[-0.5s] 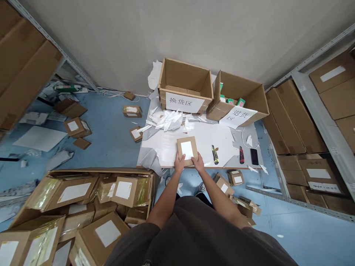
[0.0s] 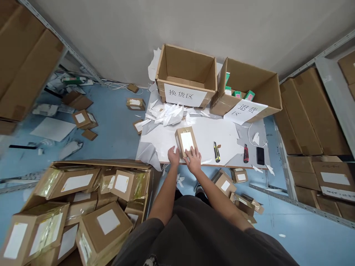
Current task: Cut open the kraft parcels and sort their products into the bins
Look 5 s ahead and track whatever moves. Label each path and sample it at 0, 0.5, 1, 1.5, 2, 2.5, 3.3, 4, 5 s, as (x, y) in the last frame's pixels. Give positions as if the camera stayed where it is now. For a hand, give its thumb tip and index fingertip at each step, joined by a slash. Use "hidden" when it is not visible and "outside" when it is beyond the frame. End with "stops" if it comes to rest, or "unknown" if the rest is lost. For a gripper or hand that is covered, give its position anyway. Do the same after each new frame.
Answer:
yellow and black utility knife: (216, 152) (216, 148) (205, 138) (186, 131) (193, 141) (201, 150) (208, 142) (202, 145) (208, 146)
left hand: (177, 147)/(176, 145) (187, 146)/(181, 136) (185, 153)/(180, 137) (191, 149)/(180, 133) (191, 148)/(181, 133) (188, 149)/(180, 133) (191, 149)/(194, 142) (194, 152)/(195, 140) (194, 142)/(194, 135)
right hand: (185, 158)/(185, 151) (216, 150)/(218, 147) (204, 136)/(204, 133) (185, 134)/(184, 130) unknown

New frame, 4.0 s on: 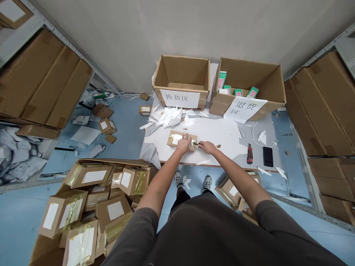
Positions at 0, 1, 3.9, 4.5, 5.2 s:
yellow and black utility knife: (198, 145) (205, 146) (198, 137) (204, 140) (198, 141)
left hand: (190, 151)/(191, 140) (190, 142)/(190, 135) (185, 148)/(185, 142) stops
right hand: (200, 145)/(201, 146) (203, 147)/(202, 146) (192, 139)/(197, 137) (197, 135)/(202, 138) (198, 143)/(201, 144)

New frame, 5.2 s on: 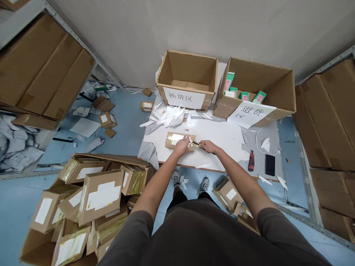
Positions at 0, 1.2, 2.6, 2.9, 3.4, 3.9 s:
left hand: (188, 151)/(190, 138) (186, 152)/(190, 139) (189, 144)/(191, 138) stops
right hand: (199, 146)/(202, 147) (196, 147)/(201, 149) (206, 144)/(205, 149) (201, 150)/(202, 149) (201, 149)/(201, 146) (200, 146)/(200, 144)

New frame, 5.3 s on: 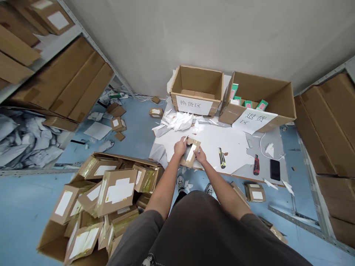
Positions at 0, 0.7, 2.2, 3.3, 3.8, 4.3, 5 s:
small taped kraft parcel: (190, 151) (182, 150) (186, 153) (186, 150) (184, 150) (181, 146) (171, 141)
white foam wrapping sheet: hidden (183, 151) (183, 151) hidden (184, 147) (180, 142) (203, 146)
left hand: (187, 140)/(185, 138) (182, 151)/(181, 151) (188, 167)/(189, 167) (186, 164)/(190, 165) (186, 164)/(188, 166) (184, 159)/(184, 159) (200, 150)/(199, 145)
right hand: (192, 151)/(195, 145) (187, 153)/(189, 146) (183, 143)/(179, 137) unknown

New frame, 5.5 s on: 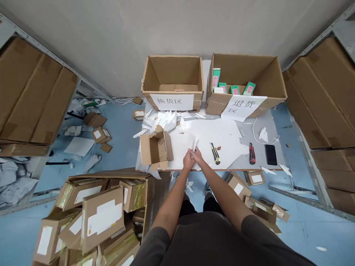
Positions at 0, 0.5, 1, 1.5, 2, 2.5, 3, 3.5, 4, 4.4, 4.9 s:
yellow and black utility knife: (215, 153) (215, 153) (215, 153) (215, 153) (214, 150) (228, 150) stops
white foam wrapping sheet: (195, 146) (198, 149) (193, 148) (193, 152) (192, 151) (192, 151) (190, 149) (196, 152) (205, 153) (200, 152) (200, 152)
colorful flat product packet: hidden hidden hidden (201, 153) (200, 150) (200, 150) (201, 147) (209, 152) (209, 152) (208, 151) (204, 143)
left hand: (194, 156)/(193, 150) (195, 153)/(195, 152) (188, 162)/(188, 154) (186, 163)/(182, 155) (184, 163)/(179, 156) (189, 160)/(188, 154) (188, 162)/(186, 152) (183, 162)/(181, 153) (189, 158)/(188, 153) (205, 156)/(204, 153) (201, 148)/(198, 139)
right hand: (189, 149)/(190, 147) (199, 148)/(198, 148) (190, 154)/(198, 145) (201, 151)/(203, 145) (214, 155)/(217, 150) (223, 153)/(225, 149) (198, 154)/(201, 145) (212, 153)/(216, 147) (226, 151)/(226, 146) (213, 153)/(214, 152) (205, 156)/(207, 142)

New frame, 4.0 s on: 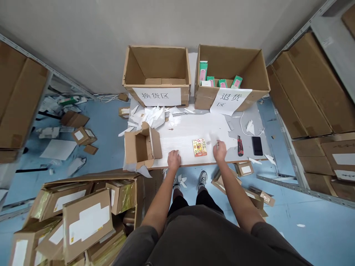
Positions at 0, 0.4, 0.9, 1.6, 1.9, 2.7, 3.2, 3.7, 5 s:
colorful flat product packet: (200, 147) (199, 147) (193, 138) (177, 127) (179, 117) (174, 119) (164, 122) (162, 95) (149, 85)
left hand: (179, 155)/(179, 150) (195, 151)/(195, 148) (190, 144)/(187, 135) (167, 138)/(163, 123) (178, 136)/(173, 122) (168, 131)/(158, 114) (149, 136)/(150, 115) (155, 119)/(149, 87) (174, 152)/(174, 141)
right hand: (215, 145)/(216, 140) (204, 148)/(204, 147) (195, 151)/(196, 137) (176, 145)/(186, 124) (181, 134)/(183, 123) (176, 138)/(182, 123) (163, 147)/(160, 131) (160, 113)/(158, 93) (198, 147)/(200, 138)

